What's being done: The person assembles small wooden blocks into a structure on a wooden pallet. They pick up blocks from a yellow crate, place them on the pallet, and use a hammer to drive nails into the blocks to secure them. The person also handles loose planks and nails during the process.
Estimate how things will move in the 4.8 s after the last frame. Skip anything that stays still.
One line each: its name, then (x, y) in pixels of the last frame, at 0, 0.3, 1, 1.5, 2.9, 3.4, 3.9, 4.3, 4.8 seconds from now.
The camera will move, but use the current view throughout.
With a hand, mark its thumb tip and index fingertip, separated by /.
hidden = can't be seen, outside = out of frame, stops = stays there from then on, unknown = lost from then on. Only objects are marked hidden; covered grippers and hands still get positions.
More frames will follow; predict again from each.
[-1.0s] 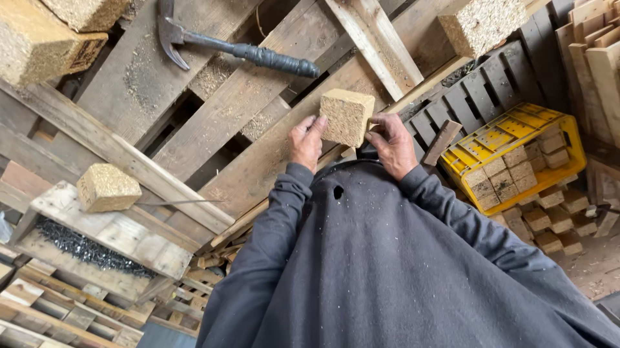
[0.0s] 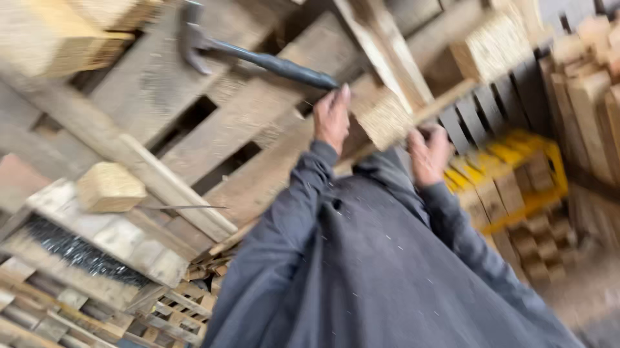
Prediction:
pale chipboard block: (53, 39) (53, 39) (81, 47) (268, 147) (299, 172) (293, 172) stops
long wooden plank: hidden outside outside hidden hidden outside outside (297, 145) (369, 131)
left hand: (346, 85)/(350, 102) (151, 77)/(95, 70) (109, 91)/(28, 27) (265, 176)/(247, 128) (292, 162)/(290, 153) (273, 136)/(281, 135) (235, 108)/(252, 118) (279, 156)/(285, 155) (348, 156)/(352, 167)
right hand: (411, 130)/(418, 130) (362, 122)/(362, 119) (315, 134)/(319, 132) (300, 150)/(301, 133) (334, 144)/(329, 134) outside (319, 98)/(337, 39) (469, 141)/(417, 155) (513, 61)/(503, 52)

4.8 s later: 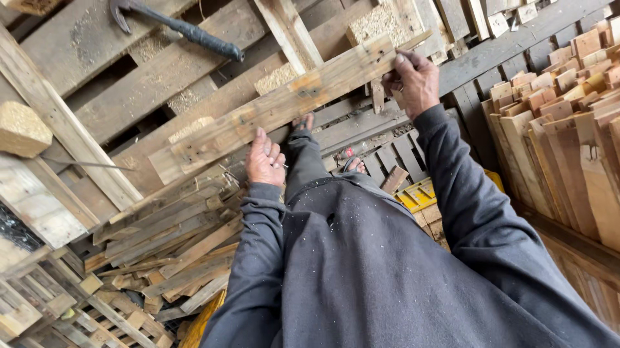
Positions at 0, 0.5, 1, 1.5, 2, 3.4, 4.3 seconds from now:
long wooden plank: (276, 108) (293, 94) (298, 99) (295, 95) (295, 94) (275, 89) (275, 89)
claw hammer with dark handle: (174, 25) (174, 25) (174, 25) (174, 25) (174, 25) (174, 25) (173, 10)
left hand: (255, 130)/(261, 144) (312, 110)/(292, 100) (363, 94)/(345, 59) (364, 91)/(345, 52) (363, 91)/(346, 55) (240, 86)/(246, 77) (172, 42)/(183, 49)
right hand: (397, 56)/(393, 50) (395, 60)/(405, 37) (349, 92)/(395, 59) (350, 92)/(390, 63) (348, 89)/(393, 59) (303, 101)/(298, 90) (220, 45)/(228, 32)

